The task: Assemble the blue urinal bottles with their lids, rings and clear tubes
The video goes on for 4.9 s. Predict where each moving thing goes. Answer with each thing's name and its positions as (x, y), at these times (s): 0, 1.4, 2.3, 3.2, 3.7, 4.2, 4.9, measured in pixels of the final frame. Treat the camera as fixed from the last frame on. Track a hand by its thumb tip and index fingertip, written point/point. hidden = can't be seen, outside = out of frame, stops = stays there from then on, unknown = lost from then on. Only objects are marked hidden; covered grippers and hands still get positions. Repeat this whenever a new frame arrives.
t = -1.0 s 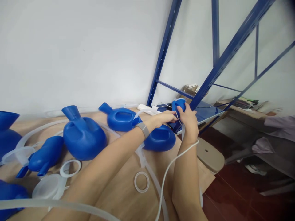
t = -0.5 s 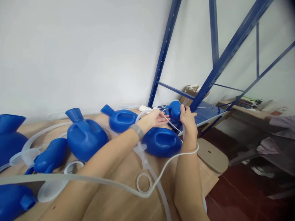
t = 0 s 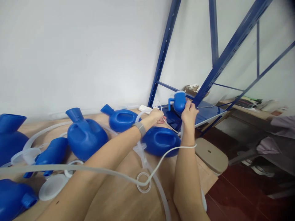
blue urinal cup with hook handle: (179, 103) (111, 124) (126, 118) (132, 108) (87, 120) (80, 119) (88, 119)
translucent round lid: (180, 93) (92, 114) hidden (79, 175) stops
white plastic ring: hidden (98, 113) (115, 110) (106, 142) (121, 158) stops
long clear tube: (182, 131) (196, 214) hidden (156, 142) (181, 204) (174, 183) (176, 175)
left hand: (170, 108)/(169, 110) (91, 108)/(101, 102) unknown
right hand: (188, 102)/(186, 103) (106, 138)/(108, 111) (121, 129)/(121, 107) (126, 120)/(132, 97) (111, 111)/(112, 122) (113, 119)/(116, 124) (118, 118)/(119, 127)

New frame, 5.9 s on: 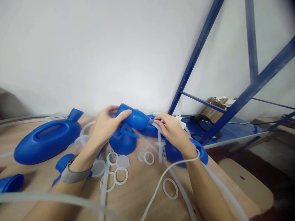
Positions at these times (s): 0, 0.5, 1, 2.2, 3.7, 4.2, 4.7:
blue urinal cup with hook handle: (133, 118) (135, 120) (137, 121) (133, 160) (129, 170) stops
long clear tube: (219, 184) (233, 209) (226, 200) (186, 168) stops
large blue urinal bottle: (47, 141) (47, 141) (47, 141) (47, 141) hidden (57, 140) (52, 148)
left hand: (133, 110)/(126, 109) (135, 117)/(127, 107) (135, 119)/(128, 107) (140, 150)/(140, 145) unknown
right hand: (155, 120)/(152, 124) (153, 119)/(148, 119) (147, 126)/(146, 121) (165, 136)/(164, 124) (125, 130)/(125, 117) (78, 146)/(78, 136) (99, 153)/(87, 140)

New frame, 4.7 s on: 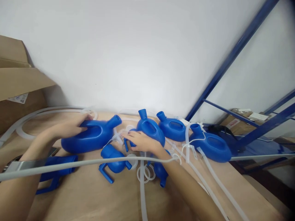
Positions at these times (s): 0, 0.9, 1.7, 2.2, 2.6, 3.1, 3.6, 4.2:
large blue urinal bottle: (88, 136) (93, 140) stops
white plastic ring: (145, 154) (145, 154) (138, 140) (134, 130) (123, 126) stops
left hand: (89, 124)/(91, 122) (108, 130)/(101, 125) stops
right hand: (131, 147)/(121, 134) (135, 139)/(131, 127) (129, 165)/(127, 154) (132, 134)/(129, 121) (122, 132)/(118, 119) (120, 133)/(116, 121) (120, 133)/(117, 121) (124, 133)/(116, 124)

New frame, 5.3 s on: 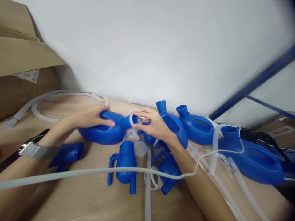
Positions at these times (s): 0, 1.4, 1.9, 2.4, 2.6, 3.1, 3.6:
large blue urinal bottle: (102, 129) (101, 129) (101, 129) (100, 129) (96, 129) (91, 130) (92, 130)
translucent round lid: (140, 149) (140, 149) (140, 149) (140, 149) (140, 149) (138, 148) (151, 131)
left hand: (116, 124)/(108, 116) (116, 124)/(110, 116) (117, 123)/(110, 116) (116, 124)/(109, 116) (113, 123)/(105, 116) (110, 123)/(103, 116) (109, 121)/(102, 115)
right hand: (131, 127)/(129, 114) (130, 125)/(127, 112) (129, 121)/(128, 112) (133, 128)/(135, 124) (140, 150)/(136, 145) (141, 154)/(132, 142) (150, 136)/(143, 128)

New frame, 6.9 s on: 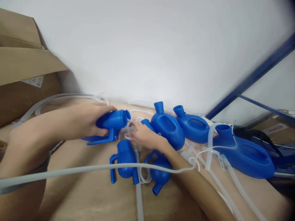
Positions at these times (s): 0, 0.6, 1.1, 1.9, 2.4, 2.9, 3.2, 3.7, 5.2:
blue urinal cup with long hook: (111, 120) (115, 113) (124, 116) (140, 120) (140, 117) (130, 113) (130, 114) (130, 118) (128, 123)
white plastic ring: hidden (140, 126) (153, 117) (156, 119) (156, 115) (148, 111) (149, 112) (148, 116) (147, 122)
left hand: (108, 127)/(115, 115) (114, 120)/(120, 105) (121, 123)/(132, 105) (135, 127)/(143, 107) (137, 125)/(142, 104) (130, 120)/(135, 99) (130, 122)/(135, 100) (131, 128)/(134, 104) (127, 136)/(132, 114)
right hand: (130, 137)/(131, 138) (137, 115)/(140, 123) (152, 101)/(149, 113) (169, 105)/(144, 103) (164, 103)/(155, 112) (147, 119)/(150, 109) (147, 125)/(146, 104) (147, 129)/(145, 107) (146, 135)/(148, 113)

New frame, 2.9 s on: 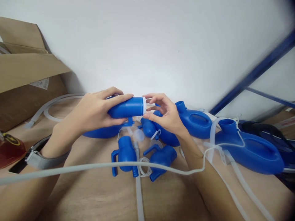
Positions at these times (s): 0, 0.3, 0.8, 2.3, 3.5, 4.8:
blue urinal cup with long hook: (125, 108) (125, 110) (125, 113) (124, 118) (125, 117) hidden
white plastic ring: (144, 106) (145, 108) (144, 112) (143, 117) (144, 115) hidden
left hand: (127, 116)/(132, 96) (127, 118)/(132, 97) (129, 123)/(132, 101) (125, 131)/(130, 110) (126, 129)/(134, 110) unknown
right hand: (143, 114)/(146, 104) (143, 120)/(141, 100) (144, 124)/(141, 103) (143, 130)/(142, 107) (141, 129)/(139, 102) (126, 132)/(130, 111)

